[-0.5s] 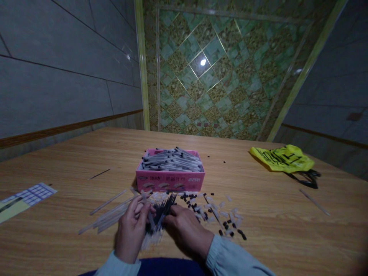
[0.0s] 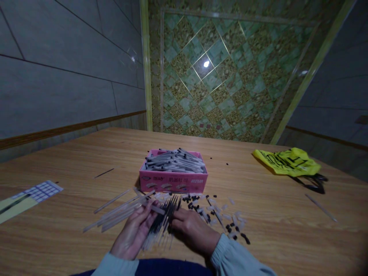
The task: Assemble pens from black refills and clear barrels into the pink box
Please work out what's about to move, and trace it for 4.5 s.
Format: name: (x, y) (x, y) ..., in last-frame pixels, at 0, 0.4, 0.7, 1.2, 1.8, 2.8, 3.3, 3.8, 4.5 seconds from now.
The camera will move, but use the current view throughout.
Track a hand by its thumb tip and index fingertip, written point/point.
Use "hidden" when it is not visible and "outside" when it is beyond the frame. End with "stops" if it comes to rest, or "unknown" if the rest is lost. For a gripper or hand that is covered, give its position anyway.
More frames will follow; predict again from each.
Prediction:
clear pen barrel: (152, 207) (150, 205) (148, 205) (155, 209) (153, 206) (154, 207) (155, 210) (157, 211) (158, 213)
black pen refill: hidden (171, 222) (187, 210) (186, 212) hidden hidden hidden hidden hidden
small black pen tip: hidden hidden hidden hidden hidden (192, 207) (187, 204) (185, 207) (177, 216)
left hand: (152, 208)/(152, 200) (149, 206)/(152, 200) (149, 207)/(150, 201) (157, 212)/(157, 205) (154, 212)/(153, 206) (156, 213)/(156, 207) (159, 211)/(159, 208) (163, 214)/(161, 209) (167, 213)/(162, 211)
right hand: (173, 229)/(173, 232) (174, 235)/(171, 235) (196, 212)/(192, 208) (195, 213)/(192, 210) (192, 208)/(188, 206) (197, 216)/(195, 218) (187, 205)/(184, 201) (186, 209)/(184, 208) (179, 219)/(179, 217)

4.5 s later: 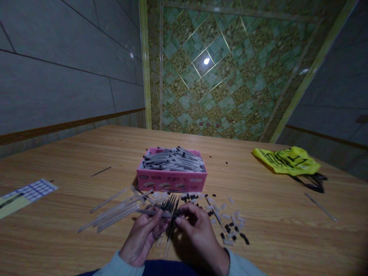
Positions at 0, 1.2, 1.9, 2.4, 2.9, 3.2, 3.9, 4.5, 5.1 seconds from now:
clear pen barrel: (155, 213) (155, 214) (155, 214) (154, 214) (157, 207) (163, 205) (167, 211) (173, 215) (172, 217)
small black pen tip: (175, 217) (175, 219) (176, 220) (175, 220) (160, 231) hidden hidden hidden hidden
small translucent pen cap: hidden hidden hidden hidden hidden (190, 204) (196, 195) (189, 203) (188, 208)
left hand: (165, 213)/(160, 211) (169, 214)/(161, 216) (168, 214)/(160, 215) (169, 214)/(160, 215) (162, 208)/(164, 207) (163, 210)/(165, 207) (168, 212)/(170, 212) (170, 214)/(171, 224) (172, 218)/(171, 229)
right hand: (177, 220)/(177, 217) (177, 217)/(179, 231) (175, 217)/(178, 231) (175, 220)/(179, 229) (197, 203)/(196, 204) (194, 209)/(190, 209) (197, 192)/(197, 190) (187, 203)/(187, 198) (188, 206)/(183, 210)

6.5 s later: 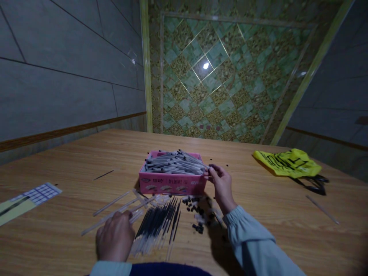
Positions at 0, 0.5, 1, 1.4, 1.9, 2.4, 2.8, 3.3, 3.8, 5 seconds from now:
clear pen barrel: (194, 166) (184, 156) hidden hidden hidden hidden hidden hidden hidden hidden
clear pen barrel: (133, 212) (132, 213) (141, 205) (163, 209) (173, 205) (165, 200) (164, 199) (162, 199) (162, 199) (166, 201)
black pen refill: hidden hidden hidden hidden hidden hidden hidden (177, 223) (177, 229) (192, 213)
left hand: (125, 222)/(131, 217) (128, 221)/(130, 223) (142, 208)/(144, 206) (169, 208)/(167, 200) (173, 200)/(172, 197) (164, 197)/(162, 193) (162, 196)/(162, 194) (160, 196)/(160, 194) (160, 197)/(160, 195) (166, 201)/(165, 197)
right hand: (210, 168)/(210, 165) (195, 155)/(194, 155) (200, 167)/(198, 164) (189, 219)/(183, 216) (198, 228)/(199, 223) (195, 225)/(193, 225) (174, 237)/(169, 238) (174, 241)/(171, 243) (173, 245)/(172, 246) (195, 217)/(191, 215)

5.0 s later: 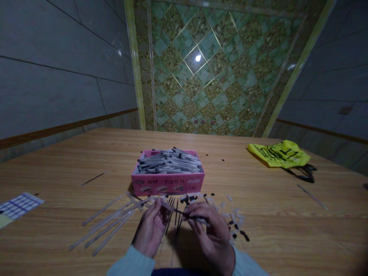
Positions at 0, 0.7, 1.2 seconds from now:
clear pen barrel: (162, 203) (155, 201) (155, 200)
right hand: (193, 221)/(190, 220) (203, 217)/(200, 216) (203, 221)/(198, 217)

